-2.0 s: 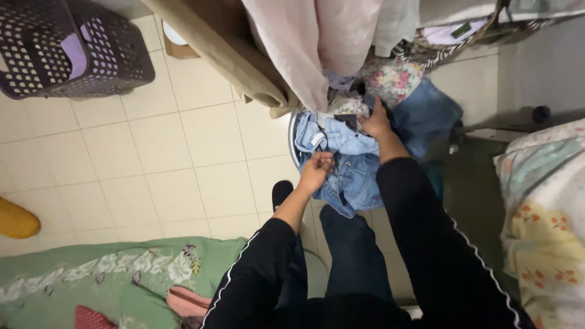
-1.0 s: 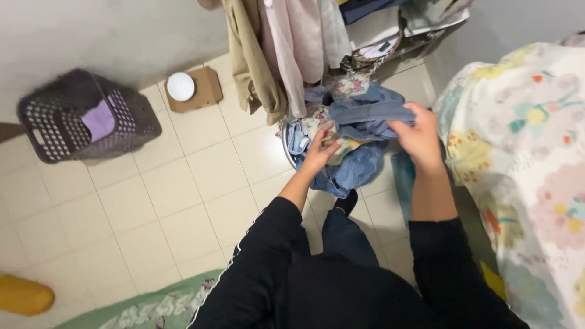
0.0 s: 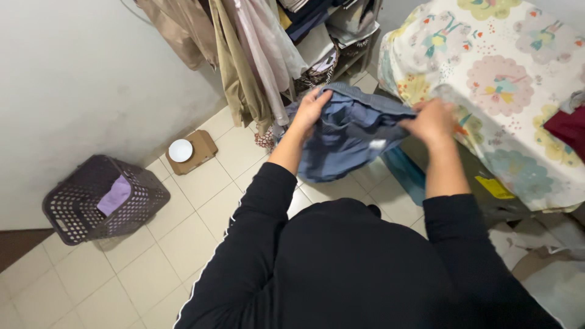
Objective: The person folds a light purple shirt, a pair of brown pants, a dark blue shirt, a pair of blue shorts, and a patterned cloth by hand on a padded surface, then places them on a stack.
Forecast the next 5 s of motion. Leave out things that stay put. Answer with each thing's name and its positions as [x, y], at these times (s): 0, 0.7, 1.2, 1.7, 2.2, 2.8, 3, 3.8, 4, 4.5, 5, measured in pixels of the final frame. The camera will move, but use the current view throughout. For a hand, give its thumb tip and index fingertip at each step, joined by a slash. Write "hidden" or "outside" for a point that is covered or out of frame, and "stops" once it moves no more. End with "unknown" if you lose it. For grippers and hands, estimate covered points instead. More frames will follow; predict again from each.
blue shorts: [352, 131] [365, 121] [368, 109] [364, 104] [365, 134] [347, 147] [352, 158] [360, 127] [352, 140] [358, 152] [354, 129]
left hand: [327, 93]/[331, 92] [362, 121]/[346, 100] [359, 95]/[354, 87] [296, 89]/[306, 85] [297, 132]/[294, 127] [296, 173]/[292, 161] [308, 155]/[297, 140] [312, 112]/[309, 110] [317, 106]/[309, 103] [349, 122]/[341, 127] [319, 90]/[316, 98]
right hand: [398, 126]/[418, 112] [377, 100]/[366, 99] [361, 117]/[357, 103] [430, 77]/[399, 75] [433, 129]/[435, 135] [409, 169]/[413, 164] [387, 131]/[390, 129] [411, 105]/[415, 100] [404, 110]/[401, 102] [377, 122]/[381, 123] [400, 103]/[397, 110]

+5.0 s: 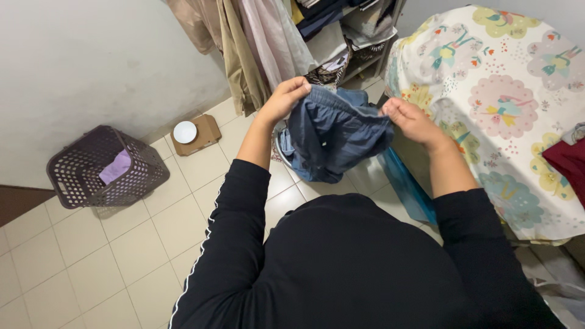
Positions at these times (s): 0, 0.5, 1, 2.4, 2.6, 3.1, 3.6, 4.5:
blue shorts: [338, 131] [355, 148] [348, 147] [349, 105] [366, 28] [344, 145] [419, 106] [525, 60]
left hand: [310, 86]/[307, 94] [349, 121]/[350, 117] [352, 121]/[358, 117] [301, 54]/[297, 44] [294, 50]/[300, 50] [313, 93]/[316, 83] [367, 55]/[368, 49] [431, 91]/[446, 83]
right hand: [386, 112]/[383, 118] [370, 110]/[384, 111] [370, 135]/[373, 119] [394, 72]/[411, 57] [417, 69]/[428, 72] [399, 123]/[405, 103] [469, 112]/[463, 101] [539, 132]/[537, 126]

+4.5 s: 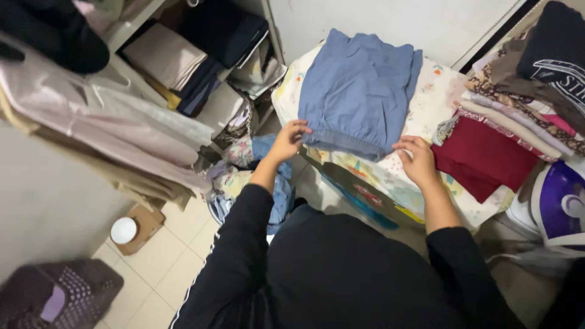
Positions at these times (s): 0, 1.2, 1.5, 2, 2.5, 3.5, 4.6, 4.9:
blue shorts: [360, 94] [352, 99] [355, 97] [354, 89] [353, 94] [365, 80] [360, 92] [360, 94]
left hand: [302, 144]/[308, 134] [333, 40]/[321, 42] [337, 39]/[327, 38] [339, 53]/[342, 36] [322, 64]/[308, 60] [312, 96]/[324, 88] [350, 113]/[341, 90] [333, 119]/[322, 80]
right hand: [400, 152]/[396, 148] [401, 56]/[410, 66] [416, 55]/[421, 60] [373, 59]/[385, 44] [395, 86]/[414, 87] [417, 134]/[401, 115] [354, 120]/[354, 104] [405, 87]/[424, 72]

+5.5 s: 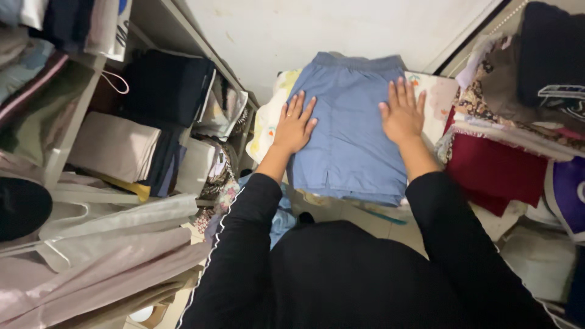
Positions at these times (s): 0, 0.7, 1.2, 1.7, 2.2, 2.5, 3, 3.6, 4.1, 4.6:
blue shorts: [349, 128] [348, 148] [346, 168] [357, 128] [351, 145] [345, 137] [348, 134] [352, 145] [343, 151] [341, 151]
left hand: [319, 120]/[316, 96] [282, 181]/[307, 167] [270, 204]/[296, 199] [311, 130]/[304, 130] [298, 143]/[292, 138] [328, 135]/[324, 115] [314, 118]/[290, 99] [290, 157]/[302, 151] [370, 154]/[367, 133] [350, 173]/[351, 149]
right hand: [379, 104]/[389, 81] [412, 196]/[394, 177] [411, 214]/[392, 205] [408, 136]/[412, 143] [396, 147]/[403, 138] [351, 136]/[357, 112] [382, 121]/[402, 107] [407, 179]/[391, 174] [383, 163]/[412, 158] [381, 151]/[386, 138]

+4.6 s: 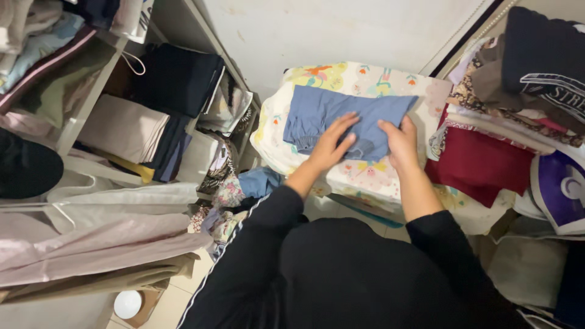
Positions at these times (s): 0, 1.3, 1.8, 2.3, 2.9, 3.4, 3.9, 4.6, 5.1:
blue shorts: [346, 122] [338, 135] [336, 143] [335, 141] [575, 39] [539, 48] [524, 57] [554, 36] [554, 36]
left hand: [354, 141]/[355, 119] [309, 121]/[299, 117] [320, 137]/[313, 119] [319, 131]/[313, 122] [562, 18]/outside [541, 28]/[510, 9] [528, 34]/[495, 27] [399, 142]/[398, 135] [267, 280]/[271, 278]
right hand: [382, 123]/[386, 112] [357, 127]/[371, 131] [344, 132]/[343, 114] [356, 126]/[369, 129] outside outside [572, 51]/[569, 34] [491, 148]/[504, 123] [305, 281]/[301, 271]

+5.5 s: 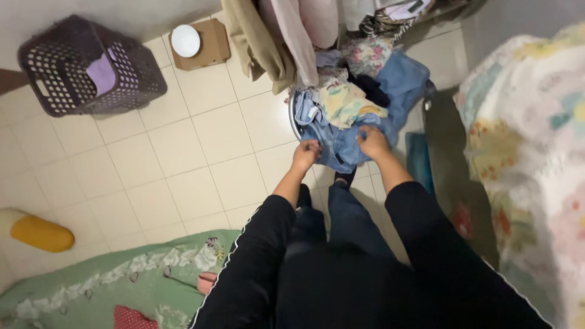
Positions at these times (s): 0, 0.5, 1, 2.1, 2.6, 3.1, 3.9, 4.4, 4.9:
pastel leaf-patterned cloth: [347, 103] [342, 104] [374, 99] [558, 214] outside outside outside outside outside
left hand: [318, 146]/[318, 141] [331, 130]/[332, 125] [357, 102]/[357, 100] [508, 147]/[546, 132] outside outside outside outside outside
right hand: [356, 137]/[360, 127] [356, 111]/[361, 108] [409, 96]/[407, 99] outside outside outside outside outside outside

